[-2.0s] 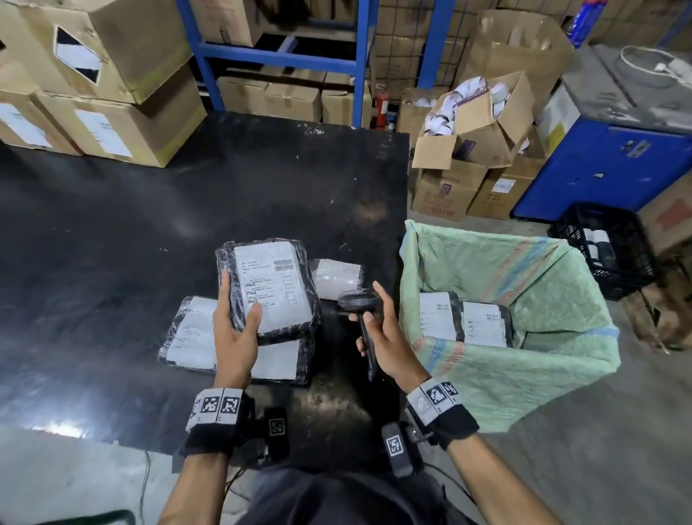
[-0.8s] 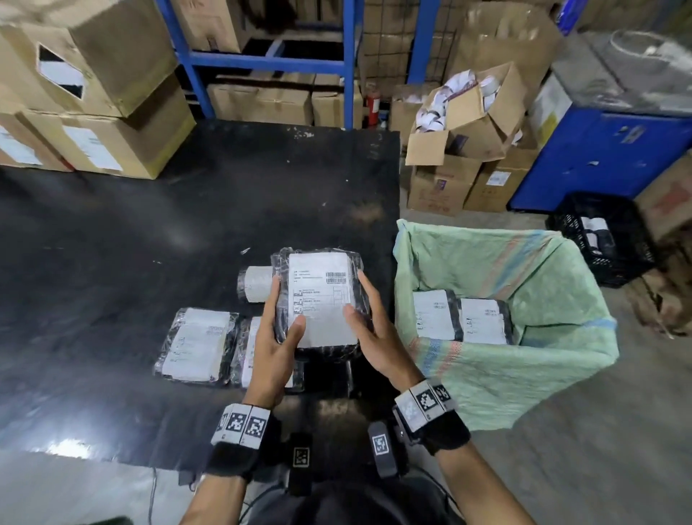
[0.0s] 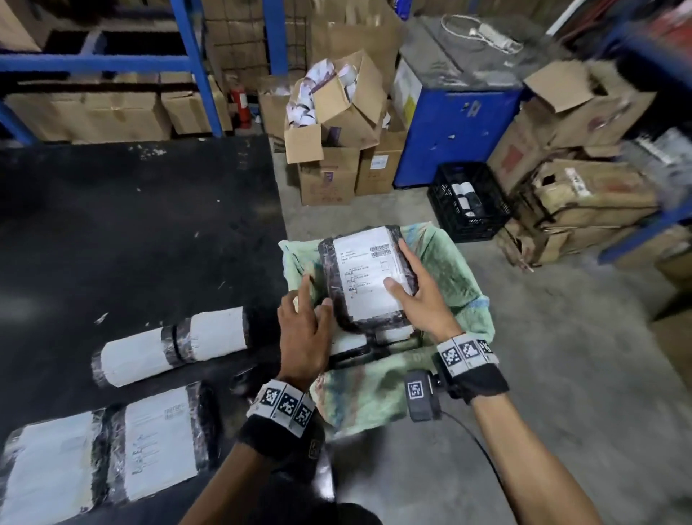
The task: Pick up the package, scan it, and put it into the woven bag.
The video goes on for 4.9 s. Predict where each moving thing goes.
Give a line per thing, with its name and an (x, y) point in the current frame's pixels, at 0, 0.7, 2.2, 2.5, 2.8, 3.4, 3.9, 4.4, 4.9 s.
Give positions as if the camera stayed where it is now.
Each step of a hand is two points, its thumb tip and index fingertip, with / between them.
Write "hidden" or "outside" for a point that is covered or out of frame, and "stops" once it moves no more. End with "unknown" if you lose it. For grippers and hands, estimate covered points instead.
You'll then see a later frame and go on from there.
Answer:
flat black package with white label: (368, 277) (400, 293) (384, 315) stops
flat black package with white label: (52, 469) (52, 469) (52, 469) (52, 469) (52, 469) (52, 469) (53, 468) (36, 477) (25, 489)
left hand: (328, 300)/(305, 273) (320, 323)/(297, 291) (246, 335)/(241, 320) (113, 418)/(115, 398) (49, 498)/(21, 467) (47, 485)/outside (51, 491)/outside (58, 499)/(5, 463) (22, 507)/outside
right hand: (384, 278)/(397, 241) (408, 289)/(412, 266) (334, 284)/(340, 271) (230, 376)/(237, 354) (223, 410)/(246, 372) (237, 400)/(255, 366) stops

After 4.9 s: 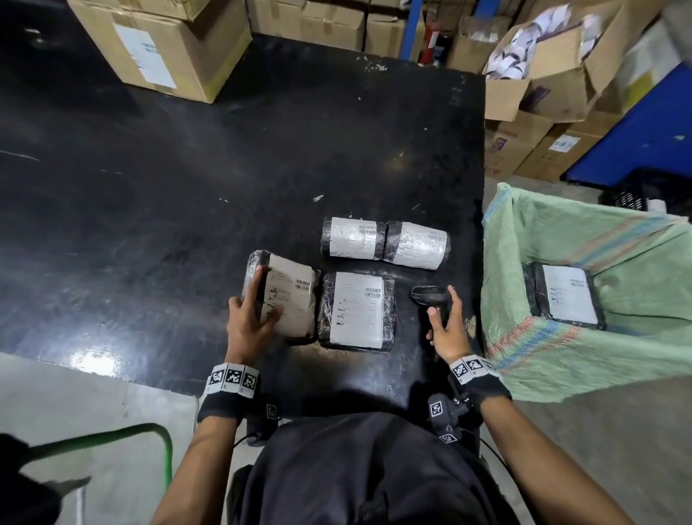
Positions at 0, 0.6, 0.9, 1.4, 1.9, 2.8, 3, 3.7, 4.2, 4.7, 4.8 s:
flat black package with white label: (283, 296) (295, 232) (353, 151) (428, 152) (434, 161) (384, 193) (365, 210) (370, 243) (467, 231) (581, 219) (598, 221)
black handheld barcode scanner: (432, 308) (459, 242) (488, 174) (497, 153) (488, 171) (473, 234) (455, 278) (426, 312) stops
left hand: (281, 306)/(255, 269) (289, 246)/(257, 203) (344, 174)/(313, 122) (422, 176)/(390, 124) (428, 183)/(394, 130) (380, 209)/(350, 164) (361, 225)/(330, 185) (360, 262)/(330, 221) (452, 247)/(425, 200) (546, 239)/(524, 188) (559, 239)/(539, 189)
right hand: (428, 306)/(447, 284) (464, 252)/(489, 215) (500, 186)/(537, 133) (506, 163)/(553, 102) (495, 176)/(538, 120) (480, 239)/(509, 202) (459, 282)/(480, 254) (430, 311)/(449, 291) (495, 251)/(522, 218) (588, 237)/(619, 201) (603, 236)/(635, 202)

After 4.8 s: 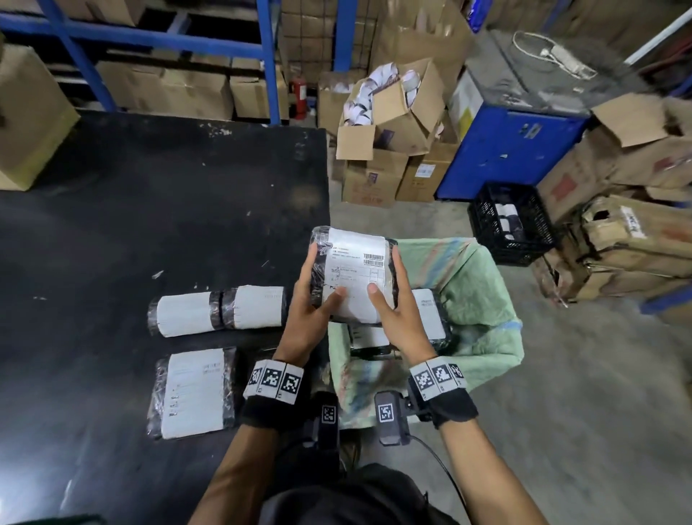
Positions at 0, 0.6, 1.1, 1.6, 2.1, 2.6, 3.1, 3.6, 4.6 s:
flat black package with white label: (355, 275) (391, 303) (373, 305) (370, 311) (373, 318) stops
left hand: (339, 293)/(316, 250) (361, 305)/(338, 283) (352, 326)/(336, 283) (350, 328)/(336, 281) (325, 313)/(322, 294) (186, 388)/(167, 357) (181, 396)/(138, 377) (192, 398)/(154, 369) (204, 396)/(167, 363)
right hand: (370, 285)/(392, 249) (401, 299)/(408, 278) (382, 307)/(393, 283) (380, 318)/(388, 285) (373, 273)/(374, 263) (273, 342)/(278, 322) (254, 379)/(283, 344) (258, 378)/(279, 345) (267, 378)/(282, 345)

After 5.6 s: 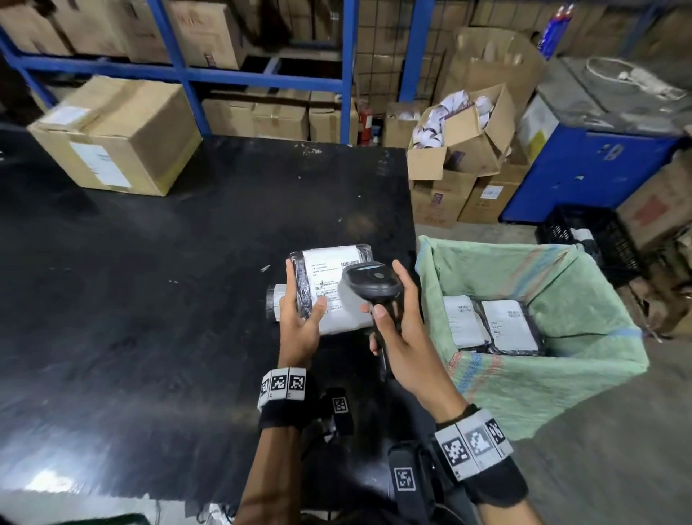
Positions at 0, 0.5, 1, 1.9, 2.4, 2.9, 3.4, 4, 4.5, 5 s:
flat black package with white label: (333, 288) (335, 279) (333, 279) (276, 324) (269, 347) (313, 336) (425, 314) (520, 274) (524, 302) (512, 318)
black handheld barcode scanner: (374, 301) (365, 290) (365, 285) (369, 356) (355, 370) (360, 376) stops
left hand: (324, 299)/(288, 264) (329, 285)/(292, 252) (328, 285)/(292, 250) (271, 332)/(228, 306) (259, 362)/(219, 334) (305, 348)/(265, 316) (411, 325)/(381, 286) (496, 272)/(472, 248) (457, 314)/(443, 277) (453, 318)/(440, 278)
right hand: (377, 304)/(396, 260) (365, 295)/(381, 249) (366, 290)/(382, 243) (367, 361)/(377, 329) (348, 366)/(362, 342) (354, 336)/(360, 305) (449, 306)/(461, 272) (544, 267)/(552, 242) (538, 290)/(544, 271) (526, 309)/(534, 290)

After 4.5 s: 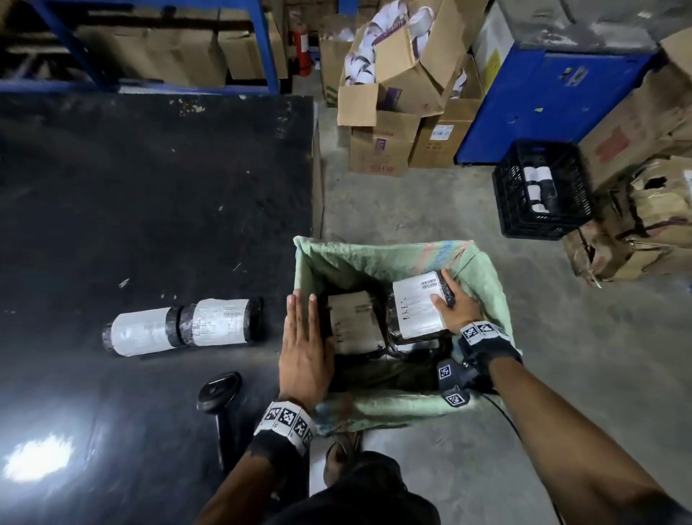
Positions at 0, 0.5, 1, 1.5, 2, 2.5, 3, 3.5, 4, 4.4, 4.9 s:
flat black package with white label: (419, 304) (414, 315) (414, 317) (421, 317) stops
black cylindrical package with white label: (142, 331) (142, 331) (142, 331) (142, 331) (142, 331) (148, 328) (150, 330) (105, 344) (91, 365) (89, 375) (93, 382)
black handheld barcode scanner: (221, 411) (221, 411) (221, 411) (221, 411) (221, 411) (217, 408) (210, 406) (189, 403) (103, 420) (75, 441) (84, 447)
left hand: (324, 341)/(307, 299) (319, 345)/(302, 301) (322, 347)/(305, 300) (214, 320)/(216, 299) (112, 353)/(103, 335) (130, 332)/(117, 307) (137, 332)/(125, 315) (89, 348)/(70, 332) (72, 377)/(53, 348) (75, 393)/(59, 362) (84, 398)/(61, 369)
right hand: (430, 294)/(443, 268) (425, 308)/(438, 283) (418, 297)/(437, 283) (286, 311)/(292, 292) (201, 400)/(223, 365) (205, 405)/(225, 377) (189, 406)/(205, 376) (175, 405)/(193, 366) (87, 428)/(104, 376) (57, 447)/(78, 391) (66, 453)/(92, 392)

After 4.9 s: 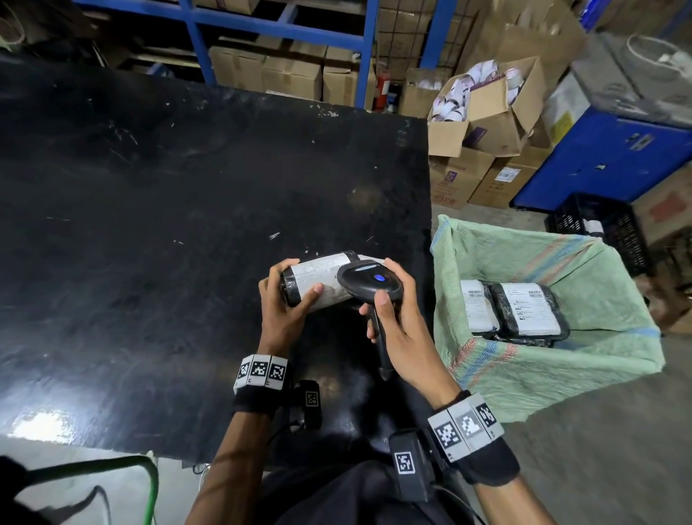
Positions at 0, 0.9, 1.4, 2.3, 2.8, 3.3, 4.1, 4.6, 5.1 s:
black cylindrical package with white label: (319, 280) (301, 300) (311, 301) (464, 277) (519, 266) (478, 275) stops
black handheld barcode scanner: (373, 301) (379, 341) (379, 361) (380, 353) stops
left hand: (320, 288)/(299, 264) (302, 300)/(279, 285) (311, 302)/(290, 284) (455, 277)/(441, 256) (500, 262)/(469, 247) (469, 291)/(454, 255) (456, 274)/(438, 256) (367, 276)/(348, 262) (363, 274)/(346, 243)
right hand: (378, 294)/(384, 260) (377, 336)/(388, 314) (380, 339)/(391, 321) (498, 270)/(491, 256) (543, 256)/(534, 248) (494, 268)/(492, 264) (495, 261)/(494, 244) (424, 288)/(428, 268) (377, 345)/(387, 320)

